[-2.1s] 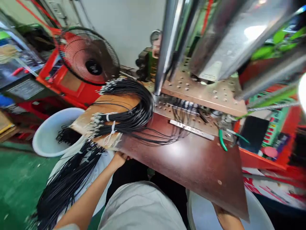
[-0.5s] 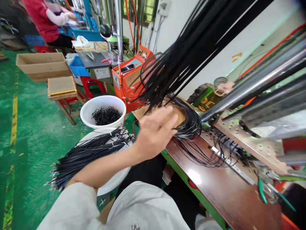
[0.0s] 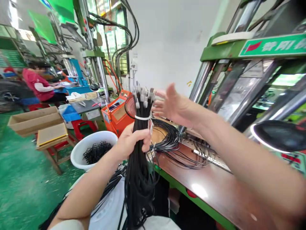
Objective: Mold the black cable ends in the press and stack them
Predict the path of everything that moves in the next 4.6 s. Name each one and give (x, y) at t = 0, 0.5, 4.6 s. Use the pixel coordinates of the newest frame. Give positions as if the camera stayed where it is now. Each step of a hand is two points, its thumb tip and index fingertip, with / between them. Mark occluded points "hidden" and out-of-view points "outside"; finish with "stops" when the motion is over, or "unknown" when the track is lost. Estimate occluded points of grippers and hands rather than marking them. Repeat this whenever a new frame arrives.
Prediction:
large bundle of black cables: (139, 165) (175, 172) (186, 178)
left hand: (151, 129)/(150, 132) (189, 144)/(198, 163) (200, 164)/(198, 160)

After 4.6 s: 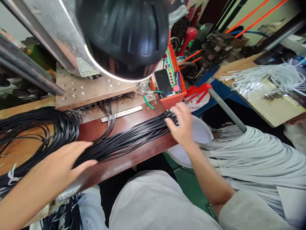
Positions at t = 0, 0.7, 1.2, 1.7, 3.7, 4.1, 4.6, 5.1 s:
large bundle of black cables: (124, 139) (128, 147) stops
small set of black cables with molded ends: (108, 128) (108, 128) (108, 128) (108, 128) (108, 128) (118, 128) (117, 123) hidden
slotted metal jig bar: hidden hidden hidden hidden hidden (112, 101) (115, 104) (118, 108)
left hand: (106, 153)/(106, 141) (154, 121)/(148, 126) (155, 123)/(150, 123) (152, 121)/(148, 123) (94, 89)/(98, 91) (109, 111)/(111, 108) (98, 109)/(105, 102) unknown
right hand: (166, 121)/(171, 109) (154, 147)/(154, 133) (164, 129)/(159, 125) (176, 121)/(174, 122) (166, 98)/(164, 97) (121, 98)/(119, 100) (114, 105)/(107, 103) (179, 108)/(175, 108)

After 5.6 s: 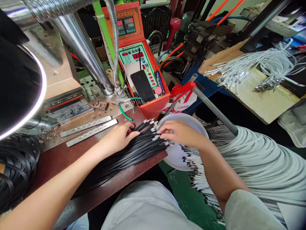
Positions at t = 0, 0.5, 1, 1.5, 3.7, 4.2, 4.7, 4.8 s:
handful of black cables: (137, 128) (137, 127) (137, 130) (138, 131) hidden outside hidden hidden
few black cables with metal plugs: hidden hidden hidden hidden (140, 167) (142, 166) (144, 166) (150, 165)
left hand: (139, 132)/(135, 129) (135, 134)/(133, 131) (137, 136)/(135, 134) (131, 137)/(135, 132) unknown
right hand: (162, 136)/(161, 136) (161, 126)/(156, 126) (160, 127)/(157, 128) (156, 123)/(151, 124) (175, 161)/(170, 163) unknown

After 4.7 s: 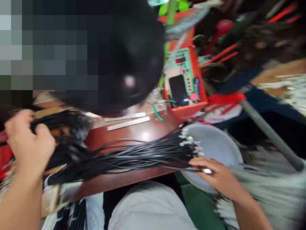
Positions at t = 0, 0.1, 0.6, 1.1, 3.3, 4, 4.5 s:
few black cables with metal plugs: (170, 167) (176, 169) (179, 164) (176, 155) (170, 171) (178, 162) (179, 156)
right hand: (197, 173)/(191, 168) (198, 171)/(189, 163) (199, 173)/(190, 166) (193, 149)/(188, 149) (195, 176)/(196, 175) (195, 159)/(193, 161) (193, 138)/(189, 141)

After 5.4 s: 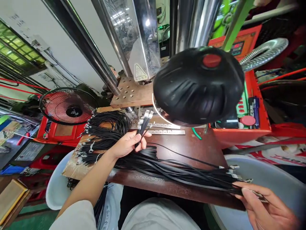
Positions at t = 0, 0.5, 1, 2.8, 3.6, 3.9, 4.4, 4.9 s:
slotted metal jig bar: (165, 132) (165, 132) (165, 132) (165, 132) (162, 133) (160, 136) (156, 135) (160, 133)
handful of black cables: (142, 134) (113, 123) hidden hidden hidden hidden hidden hidden
few black cables with metal plugs: (212, 180) (210, 179) (204, 179) (206, 162) (159, 150) (162, 160) (166, 149) (168, 154)
left hand: (142, 134)/(150, 136) (121, 131)/(126, 129) (174, 148)/(173, 143) unknown

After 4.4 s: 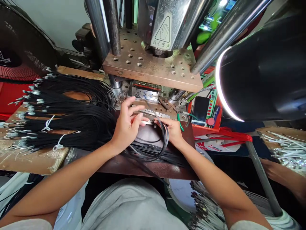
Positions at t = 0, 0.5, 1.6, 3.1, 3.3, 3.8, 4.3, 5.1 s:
slotted metal jig bar: (149, 121) (154, 120) (154, 123) (162, 124) (162, 124) (157, 123) (167, 125) (157, 123)
few black cables with metal plugs: (163, 137) (158, 142) (158, 141) (158, 143) (158, 143) (158, 143) (158, 143) (158, 140)
left hand: (142, 116)/(139, 103) (150, 112)/(154, 111) (149, 123)/(154, 119) (162, 183)/(183, 185) (160, 186)/(164, 183) (163, 170)/(163, 183) (166, 165)/(166, 176) (143, 127)/(144, 121)
right hand: (157, 123)/(153, 120) (157, 124)/(151, 123) (160, 124)/(154, 121) (201, 150)/(197, 151) (194, 129)/(188, 127) (171, 124)/(166, 124) (185, 146)/(176, 142) (178, 122)/(173, 121)

